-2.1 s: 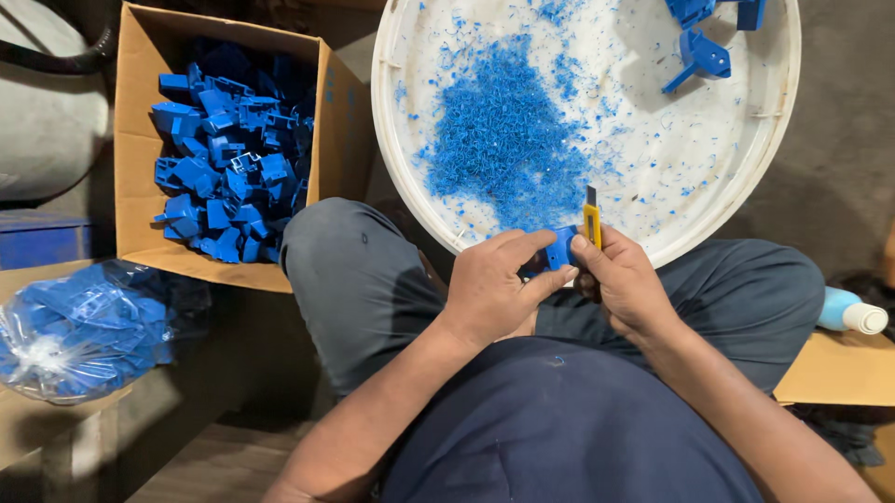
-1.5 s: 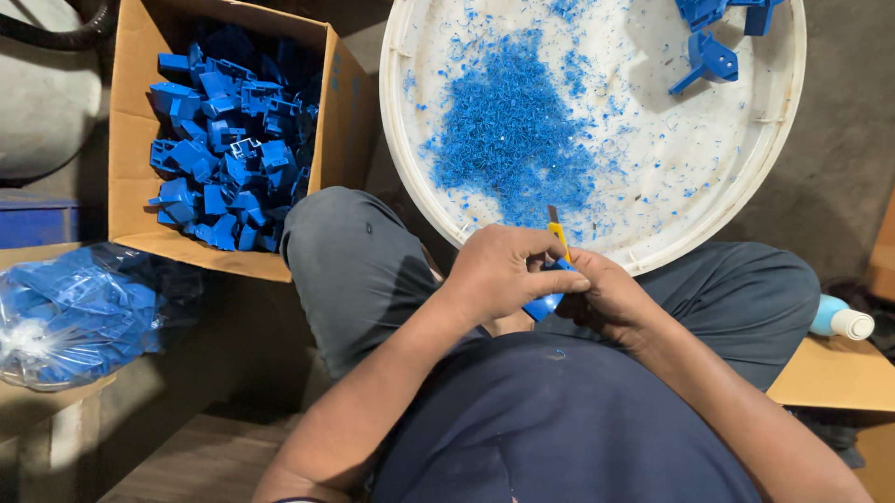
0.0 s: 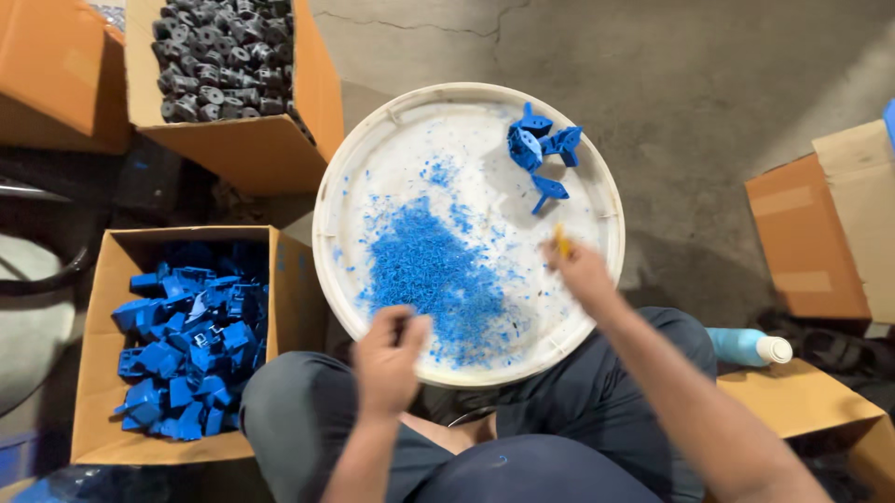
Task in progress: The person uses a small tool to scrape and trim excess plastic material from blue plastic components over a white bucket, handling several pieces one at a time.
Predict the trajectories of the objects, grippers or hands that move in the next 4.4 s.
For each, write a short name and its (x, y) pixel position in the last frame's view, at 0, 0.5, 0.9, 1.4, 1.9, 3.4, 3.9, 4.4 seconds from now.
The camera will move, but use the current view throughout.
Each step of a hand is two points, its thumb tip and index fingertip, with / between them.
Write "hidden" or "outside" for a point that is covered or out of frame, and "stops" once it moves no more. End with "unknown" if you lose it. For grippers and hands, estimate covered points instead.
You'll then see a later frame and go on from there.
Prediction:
yellow utility knife: (562, 245) (549, 245) (505, 311) (497, 311) (510, 299) (486, 322) (458, 332) (464, 337)
blue plastic component: (548, 190) (509, 234) (449, 322) (456, 330) (427, 315) (443, 331) (432, 338) (439, 344)
left hand: (422, 324)/(414, 319) (482, 344)/(460, 302) (477, 340)/(448, 301) (473, 345)/(448, 306) (458, 324)/(424, 296) (442, 314)/(455, 304) (446, 309)/(447, 298) (453, 317)/(454, 305)
right hand: (543, 248)/(540, 249) (527, 238)/(529, 244) (484, 327)/(481, 309) (479, 334)/(478, 332) (489, 317)/(487, 309) (491, 329)/(477, 312) (460, 336)/(460, 327) (440, 380)/(462, 340)

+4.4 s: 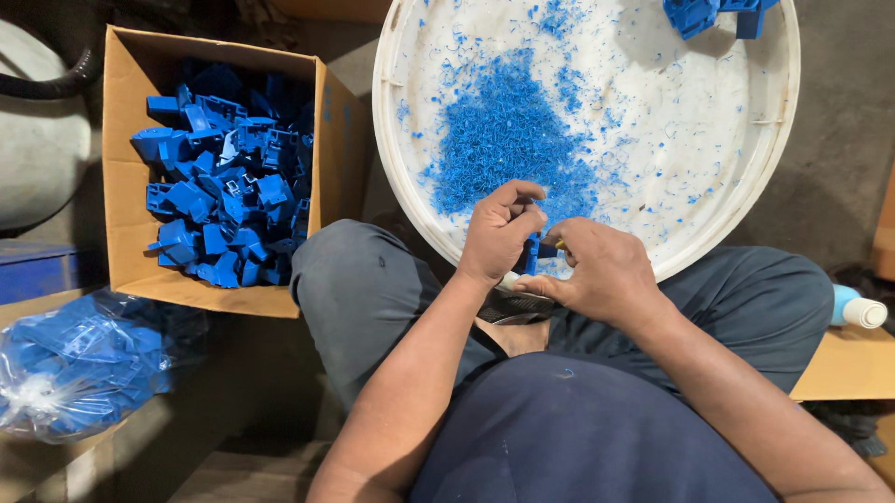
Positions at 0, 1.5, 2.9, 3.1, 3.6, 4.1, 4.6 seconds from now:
yellow utility knife: (558, 243) (549, 261) (549, 259) (549, 266) (548, 261) (548, 265) (571, 231)
left hand: (541, 215)/(545, 201) (539, 216)/(537, 207) (539, 215)/(538, 205) (539, 214)/(537, 204) (537, 213)/(536, 203) (535, 212)/(532, 202) (523, 187)/(531, 206)
right hand: (520, 287)/(553, 245) (515, 281)/(551, 269) (514, 281)/(551, 266) (514, 277)/(554, 276) (513, 278)/(557, 271) (512, 278)/(559, 275) (542, 234)/(557, 229)

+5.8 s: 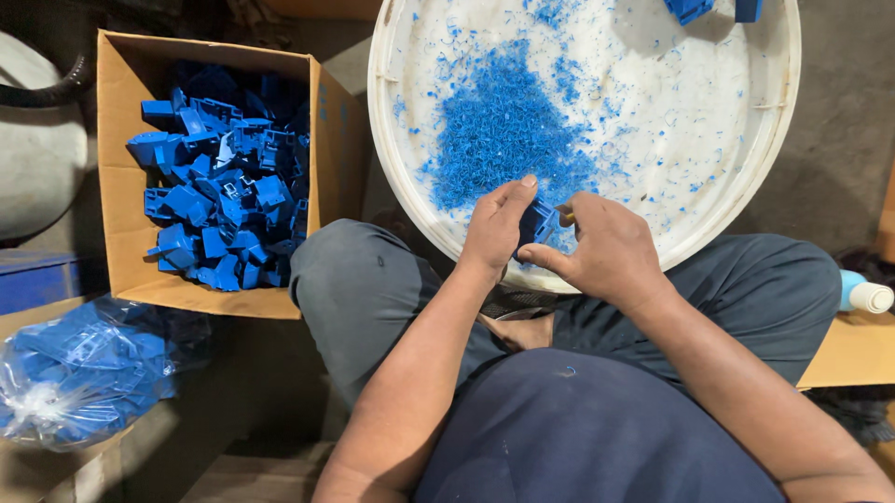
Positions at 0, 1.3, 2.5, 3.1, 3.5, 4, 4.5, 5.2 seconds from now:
yellow utility knife: (568, 218) (560, 224) (561, 226) (554, 227) (550, 228) (566, 221) (558, 225) (555, 228)
blue plastic component: (533, 224) (534, 226) (533, 199) (532, 198) (523, 225) (529, 223) stops
left hand: (529, 182)/(540, 200) (533, 183)/(539, 207) (536, 203)/(527, 204) (544, 197)/(534, 202) (521, 172)/(520, 203) (532, 178)/(533, 198) (540, 182)/(537, 203) (540, 181)/(536, 205)
right hand: (524, 258)/(567, 219) (521, 261)/(560, 230) (526, 234)/(565, 237) (532, 232)/(565, 251) (564, 227)/(552, 232) (525, 261)/(553, 221) (522, 267)/(554, 226) (519, 267)/(555, 231)

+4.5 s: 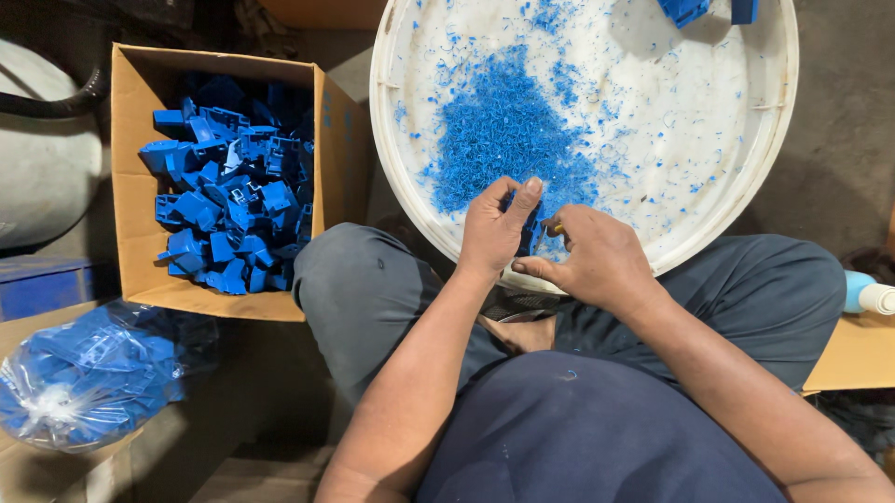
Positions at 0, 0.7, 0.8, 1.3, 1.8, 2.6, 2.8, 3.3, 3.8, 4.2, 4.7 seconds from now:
yellow utility knife: (557, 228) (554, 231) (554, 231) (551, 241) (549, 242) (555, 239) (552, 248) (554, 241) (552, 248) (551, 233) (551, 237)
blue plastic component: (529, 226) (529, 228) (529, 228) (529, 226) (529, 225) (528, 221) (527, 219) (526, 221) (520, 217) (519, 209) (516, 209)
left hand: (537, 185)/(536, 206) (537, 185)/(535, 208) (537, 184)/(535, 207) (533, 182)/(531, 207) (533, 182)/(531, 207) (532, 185)/(530, 203) (530, 185)/(528, 200) (527, 184)/(526, 200) (518, 181)/(517, 198) (496, 180)/(501, 190) (499, 180)/(504, 190)
right hand: (520, 269)/(553, 228) (518, 269)/(554, 234) (518, 268)/(554, 235) (516, 264)/(553, 245) (518, 263)/(554, 248) (518, 261)/(558, 246) (517, 259)/(554, 252) (517, 260)/(557, 248) (516, 256)/(557, 257) (519, 236)/(550, 247) (523, 237)/(548, 252)

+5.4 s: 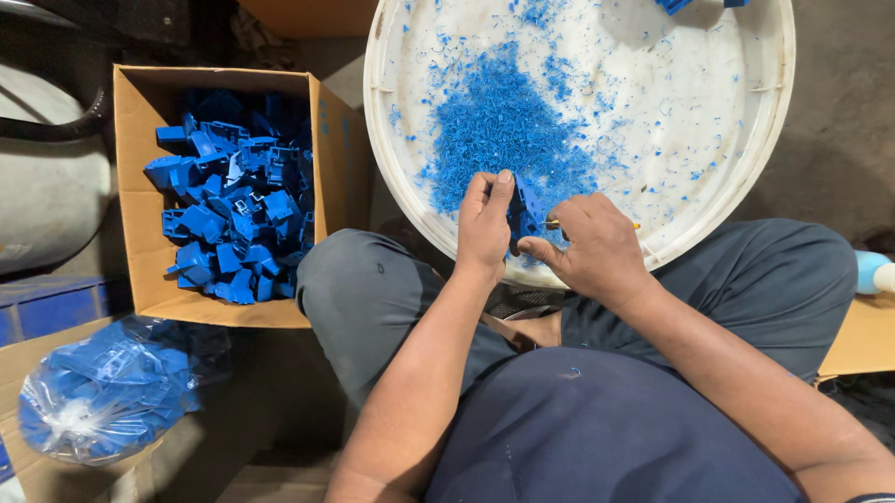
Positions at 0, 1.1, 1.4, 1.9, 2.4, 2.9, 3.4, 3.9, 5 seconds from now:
yellow utility knife: (557, 224) (556, 224) (554, 230) (565, 240) (562, 231) (559, 239) (560, 242) (569, 215) (553, 225)
blue plastic component: (522, 214) (526, 211) (528, 212) (527, 218) (529, 219) (532, 224) (528, 212) (532, 224) (521, 236)
left hand: (504, 174)/(508, 190) (507, 174)/(510, 192) (512, 176)/(515, 190) (518, 179)/(520, 193) (506, 176)/(513, 197) (512, 176)/(517, 200) (506, 175)/(513, 184) (527, 186)/(514, 188) (520, 197)/(509, 195)
right hand: (520, 247)/(554, 226) (521, 246)/(559, 226) (519, 252)/(556, 236) (530, 246)/(562, 246) (528, 255)/(558, 235) (526, 257)/(566, 247) (529, 255)/(561, 254) (544, 223)/(560, 227) (518, 271)/(559, 245)

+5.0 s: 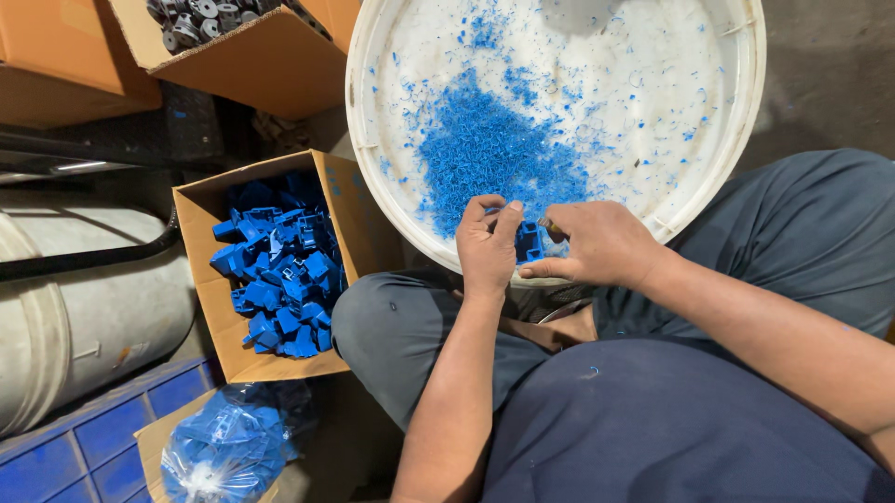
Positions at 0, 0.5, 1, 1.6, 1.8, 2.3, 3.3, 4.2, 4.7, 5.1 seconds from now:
yellow utility knife: (551, 225) (554, 228) (554, 240) (556, 244) (554, 249) (568, 212) (560, 222) (556, 218) (560, 223) (572, 220)
blue plastic component: (527, 242) (530, 240) (528, 239) (530, 239) (529, 237) (527, 228) (532, 233) (532, 227) (538, 223) (526, 225)
left hand: (516, 206)/(507, 206) (518, 205)/(509, 205) (517, 203)/(508, 206) (520, 203)/(508, 206) (515, 202)/(507, 207) (503, 201)/(519, 206) (515, 198)/(523, 221) (506, 198)/(515, 223) (514, 199)/(518, 224) (518, 198)/(518, 215)
right hand: (527, 277)/(564, 241) (529, 275)/(563, 240) (528, 270)/(571, 250) (528, 270)/(571, 252) (525, 266)/(569, 256) (546, 227)/(558, 218) (532, 245)/(564, 230) (527, 245)/(550, 215) (534, 248)/(575, 244) (542, 245)/(566, 230)

